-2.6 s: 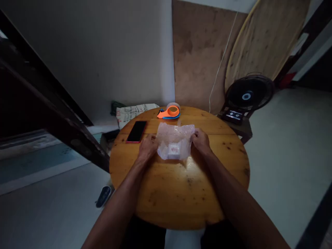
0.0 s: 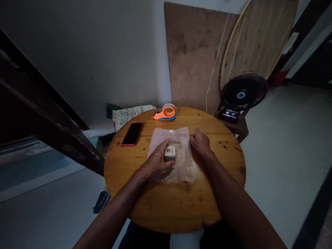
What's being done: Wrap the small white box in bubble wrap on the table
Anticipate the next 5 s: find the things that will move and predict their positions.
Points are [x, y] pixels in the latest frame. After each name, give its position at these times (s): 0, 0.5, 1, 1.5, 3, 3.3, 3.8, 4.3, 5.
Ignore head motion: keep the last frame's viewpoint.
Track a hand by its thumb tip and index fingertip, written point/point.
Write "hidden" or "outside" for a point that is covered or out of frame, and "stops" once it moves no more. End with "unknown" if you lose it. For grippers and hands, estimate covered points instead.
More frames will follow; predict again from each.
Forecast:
bubble wrap sheet: [173, 155] [168, 157] [164, 155] [165, 158] [165, 159] [166, 158] [166, 158] [166, 158] [170, 158]
left hand: [172, 162]/[169, 139] [167, 160]/[166, 137] [165, 160]/[165, 136] [161, 158]/[164, 136] [160, 158]/[165, 140] [159, 158]/[165, 140] [160, 156]/[165, 143] [158, 156]/[166, 144] [165, 187]/[170, 176]
right hand: [193, 137]/[193, 130] [181, 132]/[177, 128] [174, 154]/[173, 145] [174, 157]/[173, 147] [175, 161]/[171, 150] [175, 162]/[171, 148] [182, 150]/[178, 147] [185, 147]/[182, 145] [189, 146]/[184, 145]

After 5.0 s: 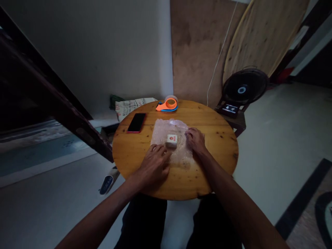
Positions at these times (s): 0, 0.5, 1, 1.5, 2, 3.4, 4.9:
bubble wrap sheet: [172, 143] [173, 135] [168, 132] [168, 133] [168, 134] [171, 138] [171, 139]
left hand: [167, 166]/[172, 158] [166, 140]/[167, 141] [168, 143]/[170, 141] [167, 146]/[170, 145] [167, 143]/[169, 142] [172, 140]/[169, 139] [164, 133]/[164, 136]
right hand: [189, 134]/[184, 134] [188, 134]/[184, 134] [182, 135]/[176, 133] [178, 146]/[172, 132] [177, 142]/[174, 132] [182, 140]/[187, 146] [182, 134]/[182, 142]

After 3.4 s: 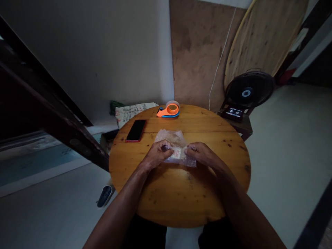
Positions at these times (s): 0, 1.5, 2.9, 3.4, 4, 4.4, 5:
bubble wrap sheet: [174, 148] [174, 149] [174, 158] [173, 158] [170, 159] [169, 159] [174, 157]
left hand: [175, 152]/[171, 150] [165, 144]/[165, 146] [174, 161]/[179, 150] [160, 188]/[168, 174] [188, 202]/[190, 181] [187, 201]/[190, 183] [168, 181]/[168, 185]
right hand: [186, 151]/[192, 157] [186, 145]/[186, 154] [189, 154]/[184, 153] [189, 154]/[184, 154] [180, 160]/[178, 150] [179, 159]/[176, 149] [189, 148]/[186, 150]

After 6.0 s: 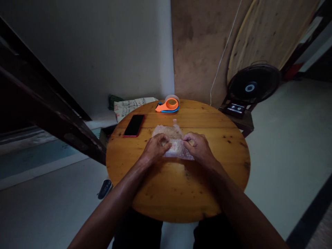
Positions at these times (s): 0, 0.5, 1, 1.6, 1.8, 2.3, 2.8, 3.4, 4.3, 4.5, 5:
small white box: [175, 147] [173, 149] [170, 152] [169, 152] [168, 153] [168, 152] hidden hidden [176, 155] stops
bubble wrap sheet: [173, 142] [170, 138] [168, 144] [165, 144] [163, 144] [164, 143] [170, 142] [173, 138] [178, 145] stops
left hand: [170, 144]/[169, 142] [172, 145]/[168, 146] [171, 147]/[169, 144] [157, 142]/[154, 142] [153, 146]/[147, 143] [159, 148]/[153, 151] [167, 144]/[165, 147] [171, 158]/[177, 159] stops
right hand: [184, 141]/[183, 142] [172, 150]/[169, 147] [170, 157]/[170, 150] [169, 158]/[169, 152] [170, 157]/[166, 150] [169, 157]/[166, 152] [170, 158]/[167, 144] [178, 158]/[173, 149] [187, 152]/[190, 151] [190, 153]/[194, 153] [186, 151]/[191, 155]

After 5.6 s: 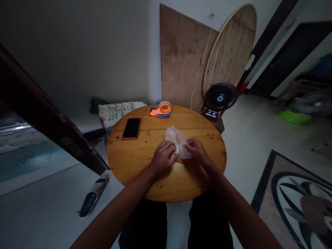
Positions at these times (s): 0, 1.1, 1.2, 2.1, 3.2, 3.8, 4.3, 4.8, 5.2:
bubble wrap sheet: [178, 143] [172, 141] [172, 140] [174, 140] [173, 142] [174, 139] [174, 137] [175, 136] [174, 140]
left hand: [174, 153]/[177, 152] [171, 148]/[172, 149] [173, 148]/[171, 150] [174, 150]/[174, 150] [174, 150]/[178, 147] [173, 150]/[176, 149] [174, 147]/[178, 143] [173, 146]/[178, 142] [172, 146]/[165, 131]
right hand: [184, 145]/[186, 143] [177, 149]/[172, 136] [176, 150]/[171, 139] [180, 137]/[175, 135] [173, 134]/[176, 130] [176, 132]/[178, 134] [176, 129]/[176, 130] [176, 129]/[179, 130] [177, 136]/[179, 138]

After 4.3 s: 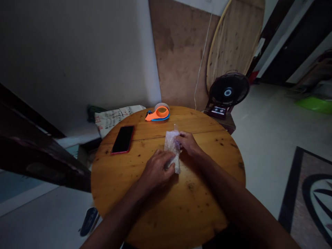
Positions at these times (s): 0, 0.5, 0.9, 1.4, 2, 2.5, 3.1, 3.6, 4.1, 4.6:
bubble wrap sheet: [173, 149] [172, 149] [171, 155] [167, 163] [165, 167] [164, 168] [164, 166] [168, 165] stops
left hand: [172, 163]/[177, 157] [171, 163]/[178, 157] [170, 162]/[160, 141] [170, 165]/[168, 156] [168, 169]/[167, 161] [164, 171]/[163, 165] [164, 174]/[166, 162] [166, 161]/[167, 159] [169, 170]/[173, 155] [169, 169]/[172, 156]
right hand: [175, 138]/[176, 139] [173, 140]/[177, 140] [174, 151]/[177, 152] [173, 165]/[170, 164] [173, 168]/[168, 166] [172, 173]/[167, 169] [172, 176]/[166, 167] [168, 176]/[170, 160] [174, 167]/[170, 157] [175, 158]/[172, 160]

